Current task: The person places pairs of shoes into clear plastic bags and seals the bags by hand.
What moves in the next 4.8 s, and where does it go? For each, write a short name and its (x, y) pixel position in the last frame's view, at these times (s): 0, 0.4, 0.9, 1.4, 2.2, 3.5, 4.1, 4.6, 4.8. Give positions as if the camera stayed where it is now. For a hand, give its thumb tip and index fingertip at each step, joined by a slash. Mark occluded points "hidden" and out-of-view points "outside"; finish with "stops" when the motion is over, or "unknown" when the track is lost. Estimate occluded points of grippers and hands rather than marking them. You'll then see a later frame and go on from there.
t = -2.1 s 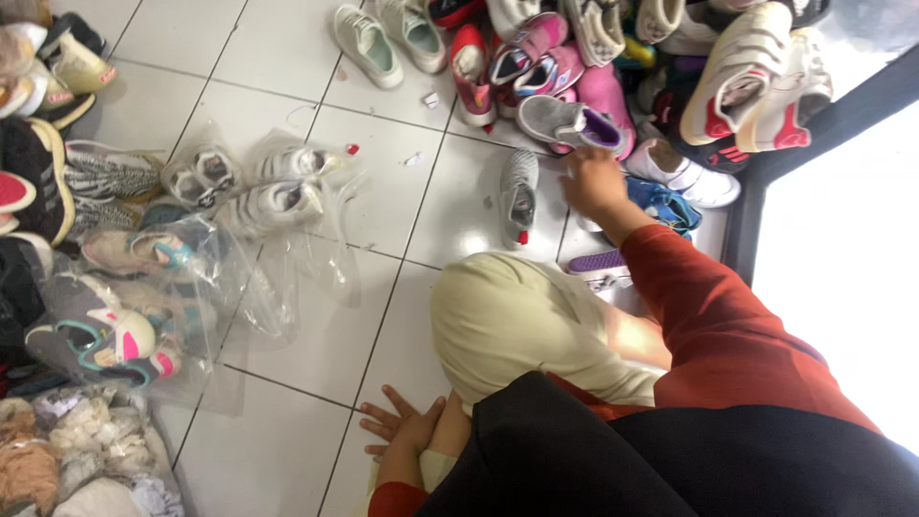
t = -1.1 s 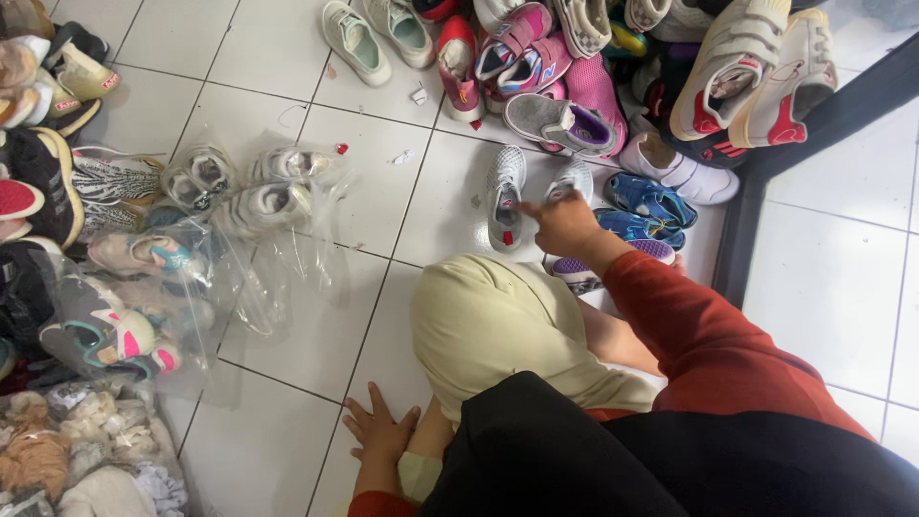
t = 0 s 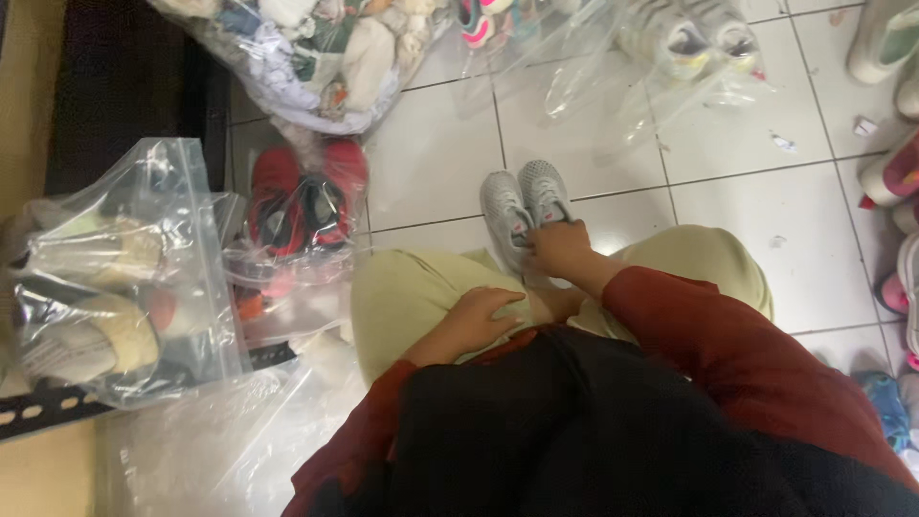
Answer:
pair of grey mesh sneakers with red heel tabs: (524, 210) (639, 224) (775, 338) (559, 204) (543, 201) (542, 211) stops
clear plastic zip bag: hidden hidden (402, 193) (226, 447) outside (514, 180) (509, 170) (516, 150) (507, 149)
left hand: (522, 314)/(523, 293) (411, 260)/(412, 253) (422, 162)/(365, 155) (261, 394)/(273, 392) outside/(141, 494) (523, 262)/(519, 255) (520, 239)/(510, 237) (472, 230)/(487, 196) (475, 231)/(488, 193)
right hand: (526, 259)/(531, 247) (612, 284)/(623, 257) (723, 380)/(747, 353) (560, 272)/(556, 239) (550, 267)/(543, 234) (559, 179)/(565, 184) (537, 221)/(549, 171) (570, 190)/(573, 164) (571, 188)/(561, 191)

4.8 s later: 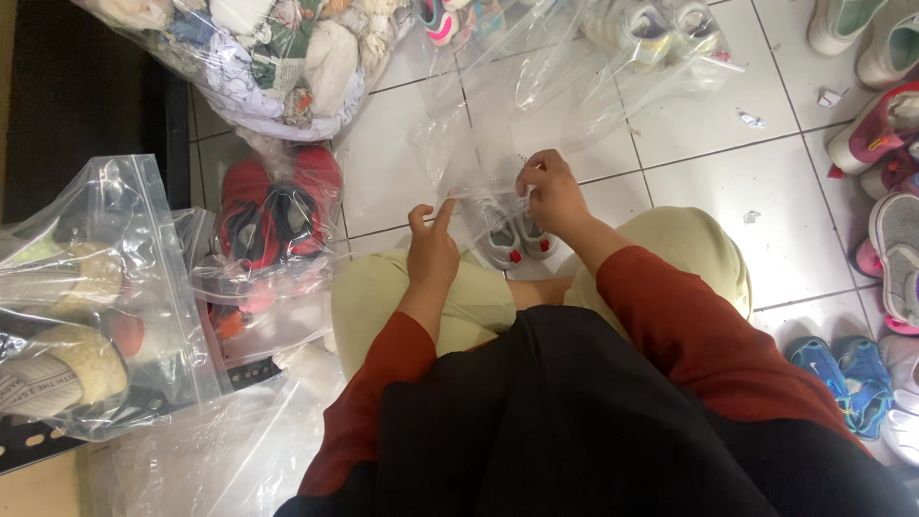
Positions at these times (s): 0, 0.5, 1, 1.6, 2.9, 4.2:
pair of grey mesh sneakers with red heel tabs: (508, 218) (508, 218) (511, 213) (505, 236) (453, 217) (468, 222)
clear plastic zip bag: (470, 155) (463, 161) (440, 157) (437, 167) (394, 159) (424, 137)
left hand: (444, 240)/(454, 201) (440, 231)/(433, 196) (435, 231)/(428, 196) (432, 230)/(432, 196) (430, 212)/(418, 206) (458, 255)/(477, 228)
right hand: (536, 190)/(526, 193) (517, 270)/(510, 233) (521, 245)/(531, 235) (551, 276)/(553, 250) (492, 268)/(493, 250) (513, 187)/(505, 172)

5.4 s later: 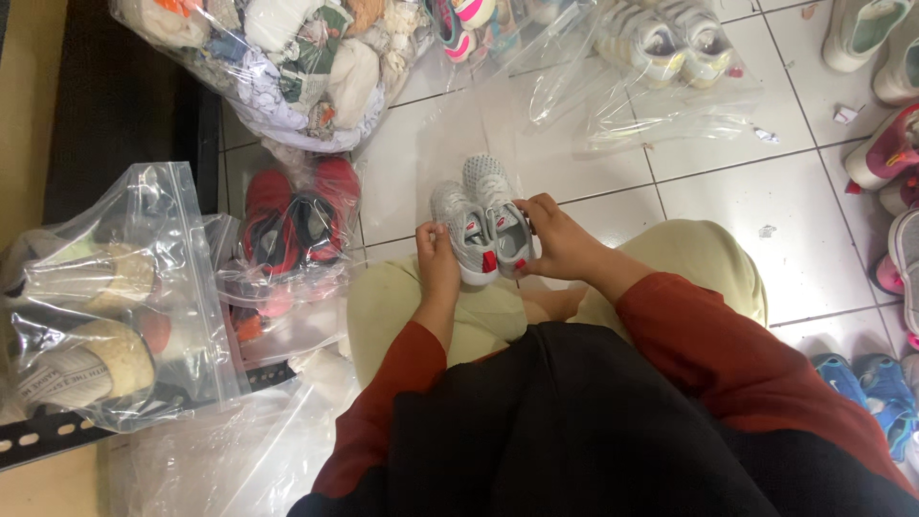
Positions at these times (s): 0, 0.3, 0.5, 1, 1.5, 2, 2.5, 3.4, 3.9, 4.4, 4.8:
pair of grey mesh sneakers with red heel tabs: (482, 220) (479, 211) (485, 211) (493, 200) (503, 216) (502, 213) (502, 213) (518, 225) (492, 200) (504, 192) (501, 199)
clear plastic zip bag: (467, 161) (468, 152) (475, 156) (484, 157) (502, 164) (495, 161) (497, 164) (517, 176) (491, 174) (500, 174) (497, 180)
left hand: (437, 228)/(438, 225) (438, 223)/(439, 225) (444, 229)/(450, 228) (496, 259)/(465, 215) (503, 269)/(482, 231) (494, 226)/(481, 223) (495, 229)/(494, 220) (487, 257)/(479, 264) (446, 216)/(454, 218) (448, 214)/(450, 232) (445, 220)/(461, 225)
right hand: (516, 272)/(514, 202) (504, 254)/(514, 195) (509, 245)/(521, 192) (513, 242)/(529, 191) (525, 229)/(525, 192) (514, 215)/(513, 213) (512, 221)/(513, 218) (565, 253)/(568, 258) (552, 185)/(559, 185) (568, 169)/(550, 163) (528, 218)/(540, 187)

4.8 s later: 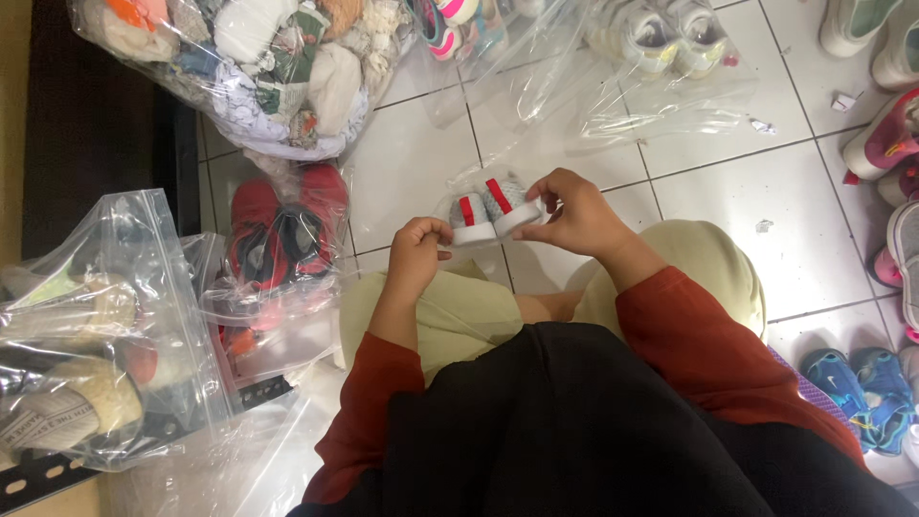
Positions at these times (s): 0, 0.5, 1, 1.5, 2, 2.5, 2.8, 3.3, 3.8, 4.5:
pair of grey mesh sneakers with red heel tabs: (491, 208) (482, 207) (484, 231) (479, 239) (467, 198) (470, 189) (479, 188) (465, 203) (457, 206) (436, 225)
clear plastic zip bag: (485, 190) (477, 197) (477, 213) (475, 218) (462, 187) (467, 182) (474, 179) (453, 191) (451, 199) (442, 213)
left hand: (434, 231)/(450, 237) (473, 245)/(455, 241) (454, 246)/(443, 233) (451, 244)/(454, 237) (476, 257)/(464, 251) (459, 249)/(462, 254) (468, 255)/(474, 254) (485, 244)/(484, 239) (489, 247)/(490, 241) (510, 250)/(518, 244)
right hand: (519, 229)/(530, 196) (527, 218)/(531, 216) (547, 220)/(538, 216) (502, 257)/(508, 238) (519, 249)/(522, 233) (508, 249)/(518, 239) (523, 233)/(531, 225) (503, 219)/(508, 225) (488, 255)/(473, 231) (489, 265)/(483, 242)

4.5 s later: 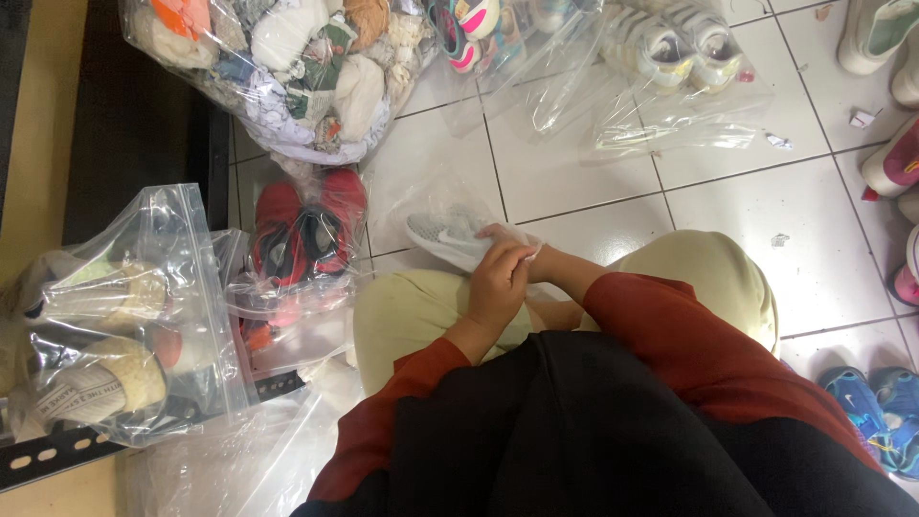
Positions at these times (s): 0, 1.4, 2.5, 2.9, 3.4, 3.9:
pair of grey mesh sneakers with red heel tabs: (452, 233) (512, 154) (491, 170) (486, 167) (492, 196) (479, 204)
clear plastic zip bag: (459, 220) (521, 154) (498, 176) (501, 182) (500, 202) (484, 207)
left hand: (525, 256)/(533, 250) (544, 271)/(498, 242) (520, 243)/(508, 225) (521, 264)/(535, 254) (517, 269)/(512, 239) (506, 263)/(508, 263)
right hand: (503, 273)/(498, 250) (498, 199)/(514, 192) (491, 241)/(507, 225) (491, 257)/(497, 232) (497, 239)/(502, 221) (518, 245)/(507, 226)

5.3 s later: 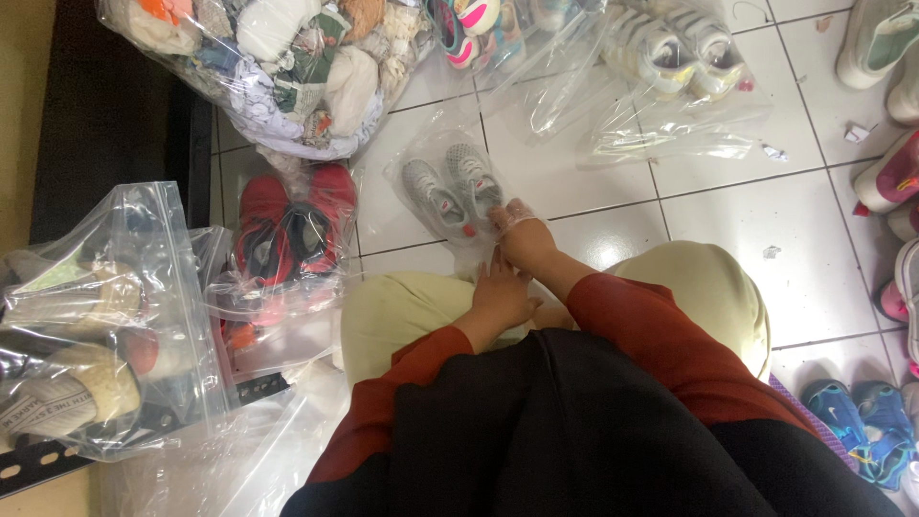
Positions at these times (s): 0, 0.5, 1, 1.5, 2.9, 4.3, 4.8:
pair of grey mesh sneakers with red heel tabs: (452, 192) (455, 190) (462, 189) (462, 190) (466, 172) (473, 179) (473, 179)
clear plastic zip bag: (455, 194) (461, 196) (471, 198) (466, 199) (470, 182) (477, 189) (478, 190)
left hand: (544, 295)/(526, 265) (543, 296)/(528, 270) (537, 308)/(526, 291) (482, 280)/(457, 255) (486, 267)/(486, 237) (474, 242)/(468, 243) (479, 242)/(477, 245)
right hand: (500, 234)/(497, 222) (504, 236)/(491, 216) (486, 244)/(480, 219) (476, 254)/(474, 238) (472, 234)/(469, 226) (535, 233)/(541, 234) (518, 225)/(530, 239)

